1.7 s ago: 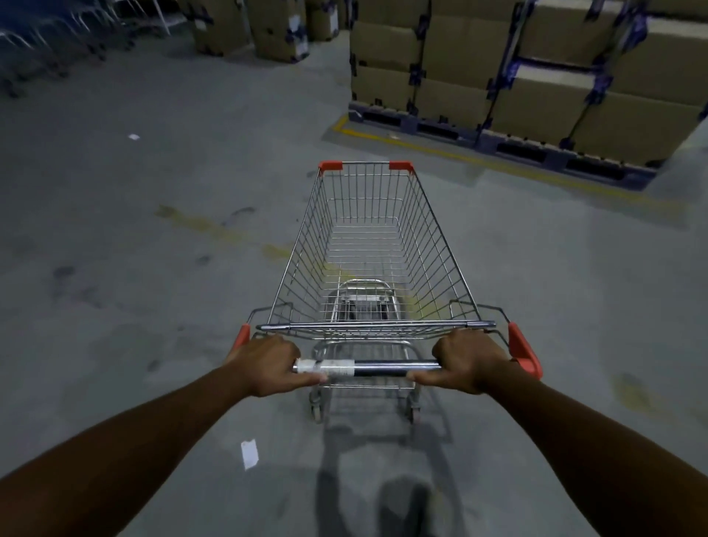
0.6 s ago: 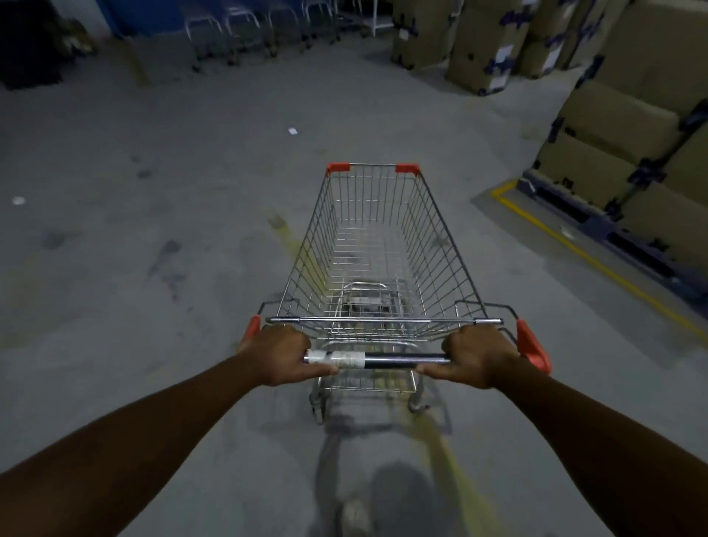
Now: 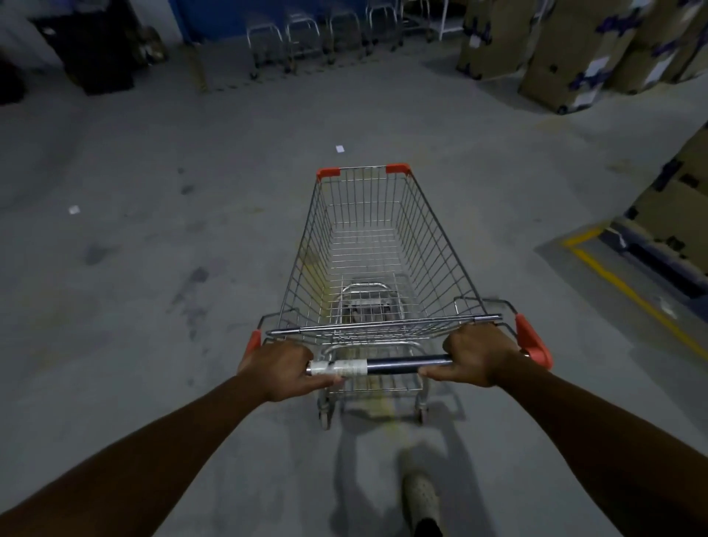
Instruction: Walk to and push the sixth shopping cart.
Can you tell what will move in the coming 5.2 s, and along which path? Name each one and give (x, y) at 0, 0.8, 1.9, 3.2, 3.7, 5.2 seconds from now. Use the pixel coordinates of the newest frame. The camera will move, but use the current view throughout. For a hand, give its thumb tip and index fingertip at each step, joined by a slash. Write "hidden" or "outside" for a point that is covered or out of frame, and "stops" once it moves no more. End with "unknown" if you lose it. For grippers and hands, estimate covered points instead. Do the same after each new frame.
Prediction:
wire shopping cart with red corners and taped handle: (367, 269) (298, 153) (250, 76) (234, 27) (227, 16) outside
left hand: (341, 374)/(301, 376) (291, 187)/(266, 205) (252, 85)/(237, 99) (231, 27)/(222, 38) (225, 14)/(217, 21) outside
right hand: (423, 370)/(460, 359) (338, 173)/(362, 176) (280, 74)/(295, 80) (251, 18)/(263, 29) (244, 11)/(255, 17) outside

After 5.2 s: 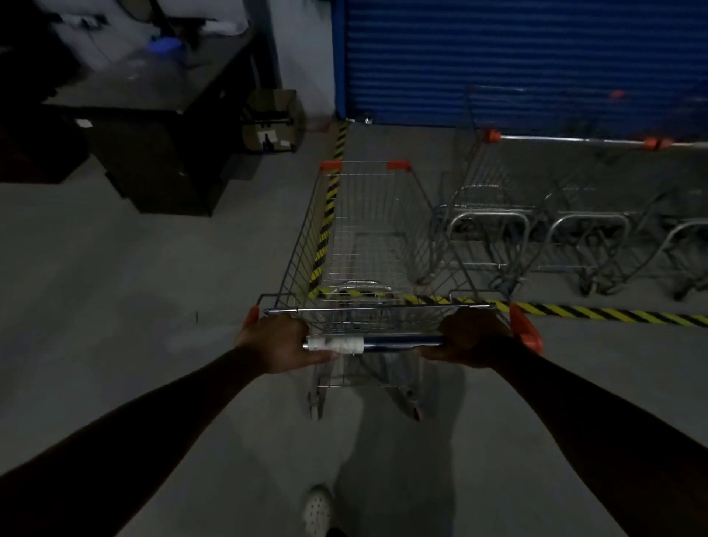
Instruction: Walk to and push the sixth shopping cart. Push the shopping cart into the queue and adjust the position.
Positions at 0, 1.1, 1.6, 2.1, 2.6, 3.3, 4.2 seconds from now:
wire shopping cart with red corners and taped handle: (367, 255) (375, 137) (383, 127) (390, 129) (394, 132) (394, 132) hidden
left hand: (338, 353)/(299, 353) (353, 157)/(334, 163) (360, 141)/(340, 152) (361, 139)/(348, 147) (365, 148)/(362, 149) (514, 129)/(519, 128) outside
right hand: (420, 360)/(448, 340) (398, 168)/(418, 170) (404, 151)/(423, 155) (405, 143)/(427, 150) (407, 164)/(432, 141) (519, 133)/(558, 126) outside

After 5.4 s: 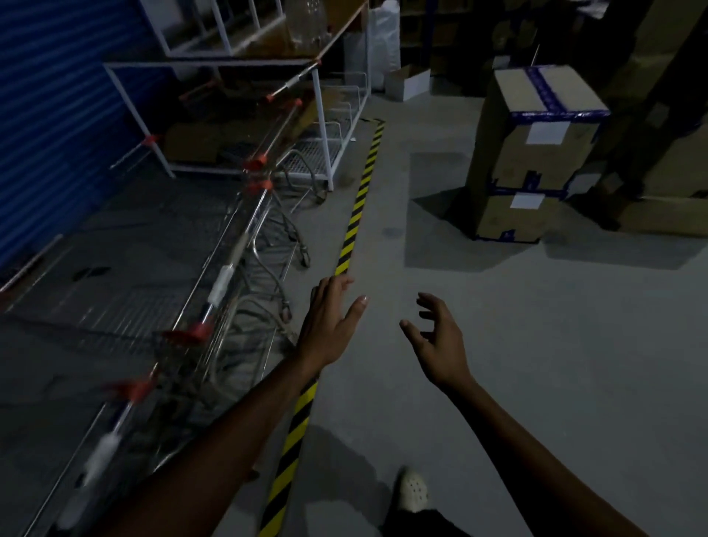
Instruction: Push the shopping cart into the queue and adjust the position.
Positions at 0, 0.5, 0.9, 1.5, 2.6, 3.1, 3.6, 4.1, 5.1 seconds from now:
wire shopping cart with barcode label on handle: (249, 135) (249, 135) (249, 135) (249, 135) (277, 55) (271, 63) (263, 67) (271, 65) (303, 62)
left hand: (363, 296)/(354, 284) (389, 216)/(379, 217) (380, 127)/(373, 131) (378, 68)/(373, 70) (290, 62)/(288, 67) (282, 73)/(277, 90) (275, 84)/(272, 99) (290, 72)/(281, 94) (322, 74)/(317, 94)
right hand: (404, 319)/(421, 293) (411, 160)/(419, 144) (392, 133)/(404, 117) (392, 106)/(397, 102) (306, 57)/(303, 62) (296, 68)/(298, 78) (287, 71)/(291, 77) (295, 68)/(299, 77) (328, 67)/(337, 69)

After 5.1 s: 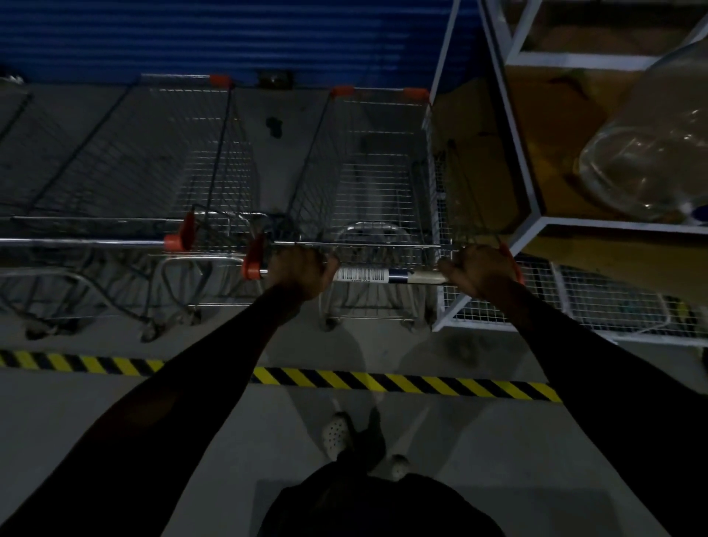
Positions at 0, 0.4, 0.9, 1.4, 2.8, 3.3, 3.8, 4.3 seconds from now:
wire shopping cart with barcode label on handle: (374, 199) (386, 221) (387, 237) (388, 251) (381, 254) (384, 253) (381, 254) (382, 240)
left hand: (334, 258)/(311, 265) (340, 298)/(314, 311) (333, 319)/(304, 341) (342, 345)/(305, 370) (332, 355)/(298, 379) (342, 364)/(306, 386) (337, 357)/(308, 376) (240, 339)/(224, 302)
right hand: (434, 260)/(464, 286) (465, 296)/(474, 298) (464, 327)/(475, 339) (466, 349)/(483, 368) (466, 372)/(481, 384) (468, 372)/(478, 381) (470, 369)/(484, 390) (342, 352)/(355, 311)

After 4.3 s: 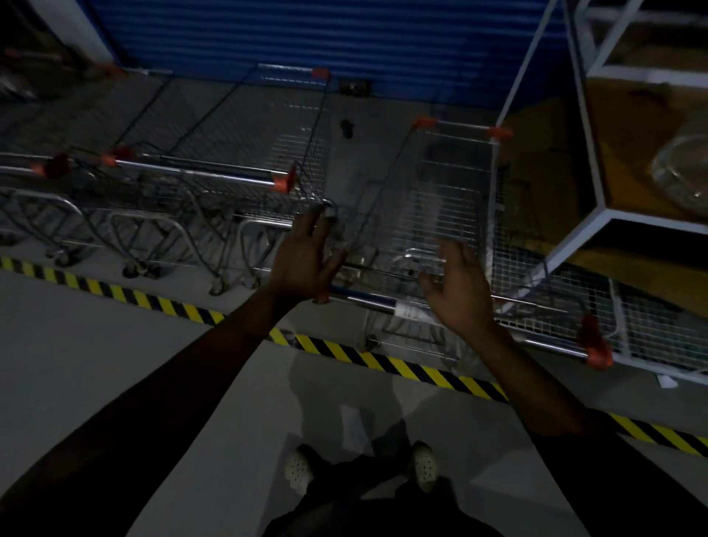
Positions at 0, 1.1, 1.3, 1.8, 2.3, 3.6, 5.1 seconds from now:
wire shopping cart with one red front corner: (249, 144) (249, 144) (249, 144) (258, 125) (291, 108) (310, 124) (277, 188)
left hand: (345, 244)/(333, 219) (137, 125)/(126, 106) (162, 139)/(156, 127) (189, 148)/(175, 166) (236, 122)/(222, 135) (250, 131)/(241, 150) (196, 225)/(176, 239)
right hand: (420, 272)/(434, 244) (180, 147)/(193, 130) (201, 168)/(214, 169) (234, 164)/(254, 168) (266, 132)/(299, 156) (292, 154)/(324, 176) (244, 248)/(287, 265)

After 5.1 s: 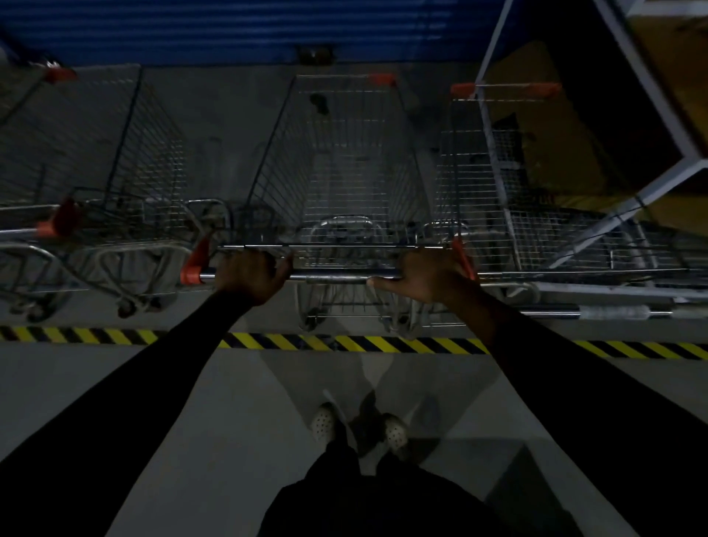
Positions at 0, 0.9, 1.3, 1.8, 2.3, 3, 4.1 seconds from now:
wire shopping cart with one red front corner: (341, 194) (322, 212) (326, 209) (330, 211) (325, 212) (328, 214) (347, 198)
left hand: (290, 262)/(260, 282) (272, 272)/(246, 296) (284, 273)/(251, 295) (275, 276)/(250, 292) (276, 277)/(247, 300) (289, 280)/(259, 301) (42, 116)/outside
right hand: (369, 280)/(402, 285) (359, 299)/(396, 302) (361, 300)/(400, 307) (363, 304)/(403, 309) (365, 305)/(403, 311) (370, 302)/(402, 307) (112, 137)/(137, 46)

